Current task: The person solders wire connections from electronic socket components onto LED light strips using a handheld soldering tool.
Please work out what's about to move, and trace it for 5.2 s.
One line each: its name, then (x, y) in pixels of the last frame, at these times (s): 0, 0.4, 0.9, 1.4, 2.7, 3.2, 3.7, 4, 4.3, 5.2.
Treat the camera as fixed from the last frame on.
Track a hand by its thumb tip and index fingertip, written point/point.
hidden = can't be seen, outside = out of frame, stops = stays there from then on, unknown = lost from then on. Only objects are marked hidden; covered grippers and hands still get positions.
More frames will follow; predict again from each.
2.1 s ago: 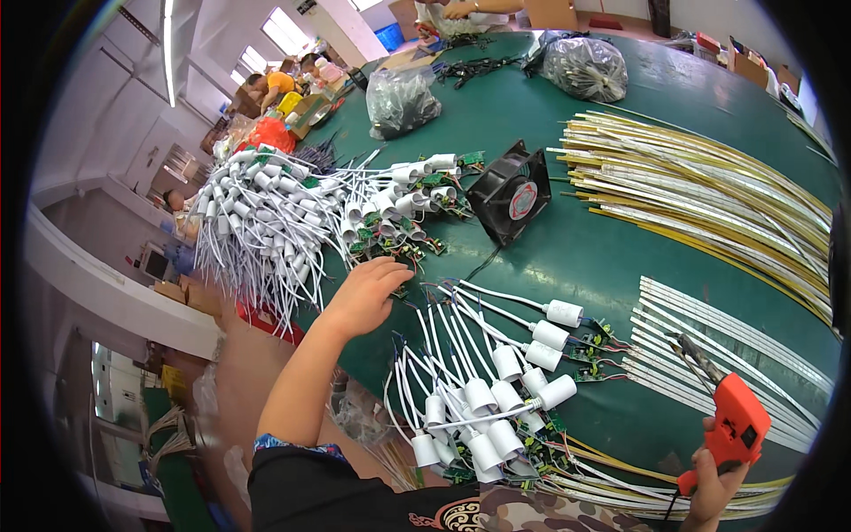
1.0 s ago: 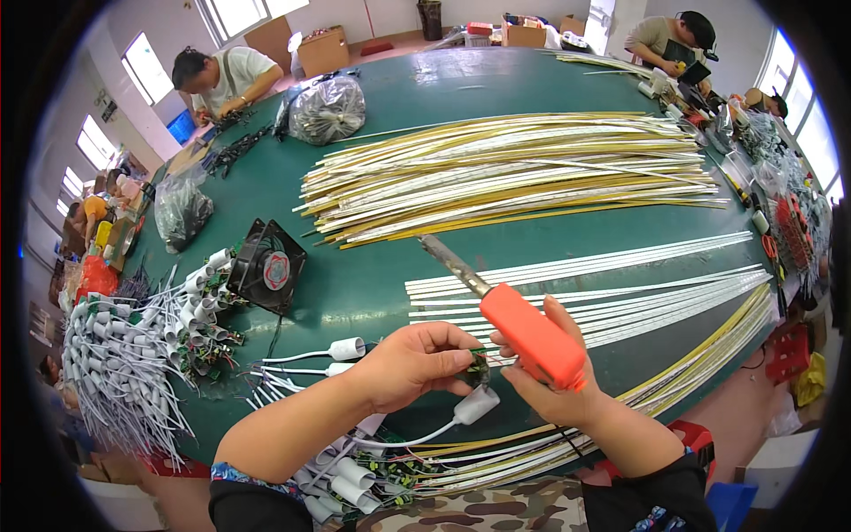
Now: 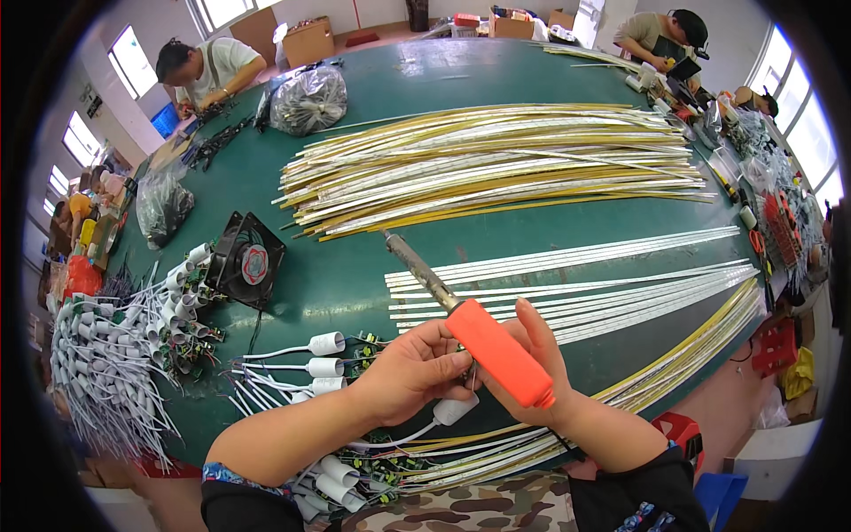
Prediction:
orange soldering gun: (497, 352) (501, 356) (559, 284) (638, 281) (546, 342) (509, 373) (502, 377) (511, 373) (513, 371) (519, 364)
white socket with cable and circuit board: (455, 407) (458, 421) (443, 413) (232, 351) (314, 317) stops
left hand: (465, 352)/(480, 327) (474, 353)/(485, 345) (470, 367)/(472, 346) (238, 315)/(238, 307) (382, 338)/(391, 330) stops
right hand: (482, 374)/(518, 300) (478, 381)/(516, 306) (505, 336)/(510, 318) (578, 326)/(587, 303) (527, 395)/(519, 340) (501, 414)/(496, 371) (500, 415)/(492, 369) (503, 416)/(499, 372) (505, 413)/(501, 371) (509, 409)/(508, 372)

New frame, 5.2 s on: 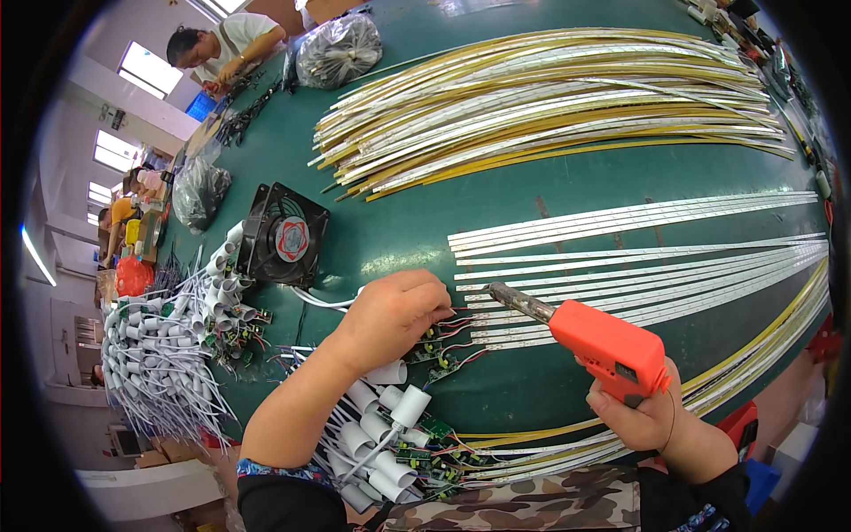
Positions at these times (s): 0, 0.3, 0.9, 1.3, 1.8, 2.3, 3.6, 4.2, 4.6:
orange soldering gun: (608, 350) (608, 350) (591, 356) (585, 357) (604, 351) (608, 348) (591, 358) (608, 348) (648, 328)
right hand: (590, 404)/(593, 359) (589, 406)/(593, 361) (579, 407)/(578, 358) (575, 409)/(575, 358) (586, 407)/(589, 360) (589, 407)/(595, 358) (583, 407)/(584, 357) (593, 403)/(597, 353) (626, 382)/(629, 324)

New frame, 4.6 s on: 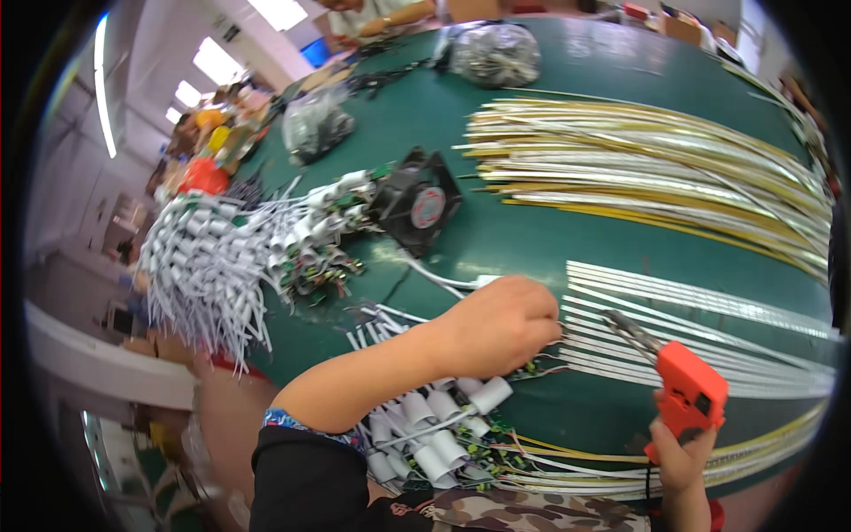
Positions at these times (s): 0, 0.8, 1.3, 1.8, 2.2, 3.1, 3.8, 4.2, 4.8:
orange soldering gun: (689, 390) (692, 377) (676, 361) (671, 351) (697, 334) (689, 341) (705, 344) (758, 343) (730, 359)
white socket with cable and circuit board: hidden hidden hidden (596, 393) (585, 400) (584, 408) hidden hidden hidden
left hand: (539, 346)/(552, 335) (339, 268)/(350, 255) (595, 388)/(598, 369) (606, 389)/(613, 377) (597, 374)/(620, 348) (621, 364)/(625, 314) (619, 411)/(642, 346) (509, 296)/(526, 272) (523, 304)/(533, 289)
right hand: (657, 430)/(676, 382) (660, 418)/(673, 376) (616, 410)/(648, 349) (613, 392)/(639, 351) (640, 385)/(653, 347) (631, 393)/(645, 345) (643, 384)/(657, 365) (696, 373)/(700, 364) (668, 399)/(683, 370)

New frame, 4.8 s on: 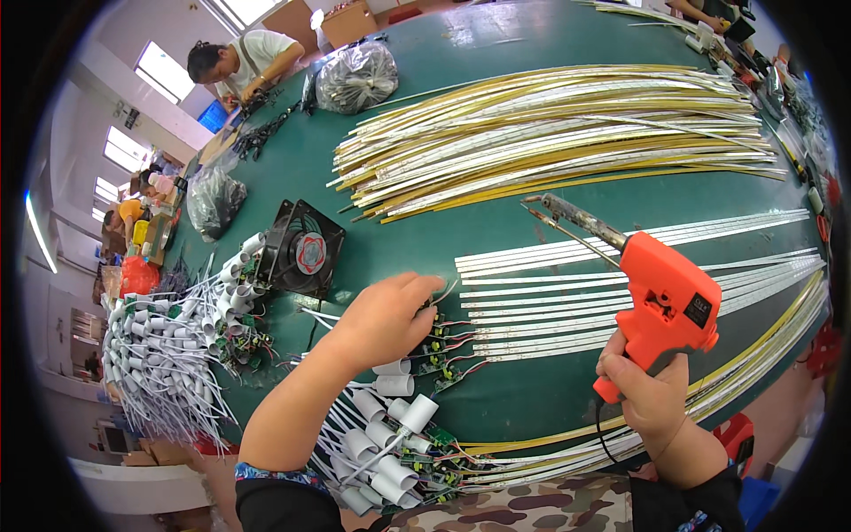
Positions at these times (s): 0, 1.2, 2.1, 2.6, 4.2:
orange soldering gun: (668, 299) (611, 344) (581, 364) (577, 367) (594, 356)
left hand: (430, 312)/(436, 295) (445, 326)/(455, 315) (444, 326)/(455, 318) (445, 326)/(452, 318) (439, 321)/(449, 317)
right hand: (606, 362)/(615, 327) (594, 393)/(588, 339) (568, 409)/(566, 363) (568, 409)/(564, 363) (576, 401)/(580, 351)

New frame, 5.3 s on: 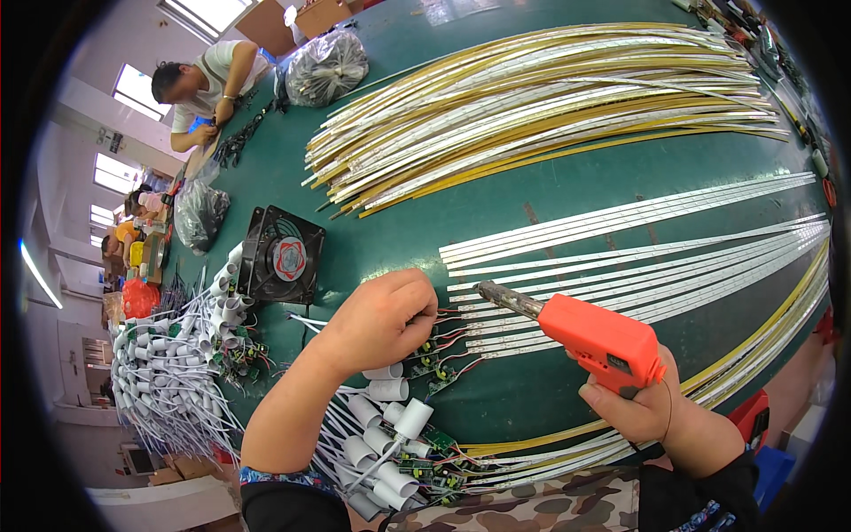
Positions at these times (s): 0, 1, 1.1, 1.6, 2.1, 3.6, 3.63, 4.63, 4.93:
orange soldering gun: (601, 343) (587, 348) (586, 347) (580, 349) (587, 347) (584, 350) (582, 350) (596, 346) (599, 345)
left hand: (428, 319)/(425, 313) (432, 320)/(449, 311) stops
right hand: (583, 396)/(583, 346) (571, 396)/(568, 345) (571, 396)/(567, 346) (567, 396)/(566, 342) (572, 400)/(570, 348) (572, 399)/(572, 343) (572, 399)/(572, 344) (581, 397)/(579, 341) (582, 397)/(580, 343)

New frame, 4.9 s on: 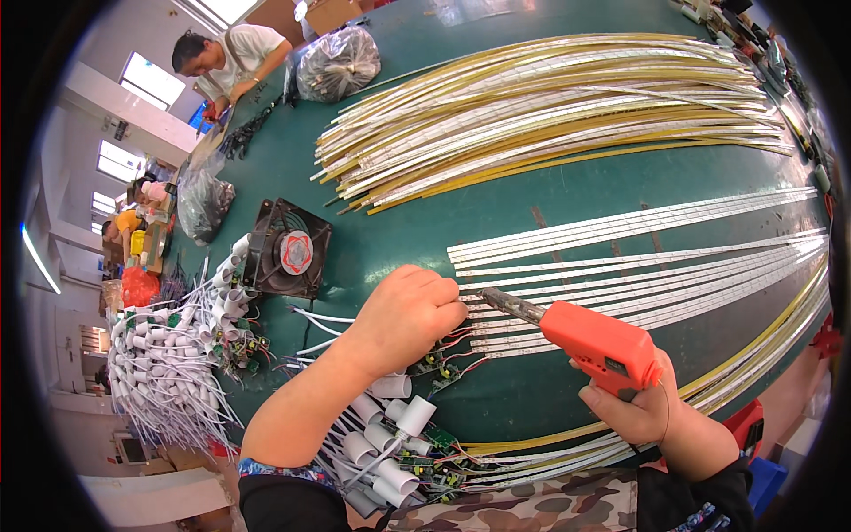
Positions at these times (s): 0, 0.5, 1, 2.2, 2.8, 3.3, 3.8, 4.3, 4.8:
orange soldering gun: (601, 348) (605, 345) (649, 320) (644, 310) (594, 344) (550, 427) (636, 292) (672, 266) (710, 273)
white socket with cable and circuit board: hidden hidden (409, 337) (402, 379) stops
white socket with cable and circuit board: hidden hidden hidden hidden (475, 417) (489, 431) (466, 426) (443, 415) hidden
left hand: (449, 321)/(456, 313) (447, 321)/(458, 313) (423, 370)/(400, 309) (188, 336)/(186, 323) (505, 339)/(530, 341) (551, 342)/(552, 350) (532, 372)/(554, 348) (514, 369)/(511, 337) (388, 308)/(385, 299)
right hand: (583, 399)/(583, 346) (592, 389)/(587, 341) (628, 373)/(630, 320) (623, 362)/(631, 302) (549, 383)/(606, 279) (548, 406)/(563, 353) (567, 370)/(577, 333) (601, 332)/(616, 306) (624, 336)/(640, 306)

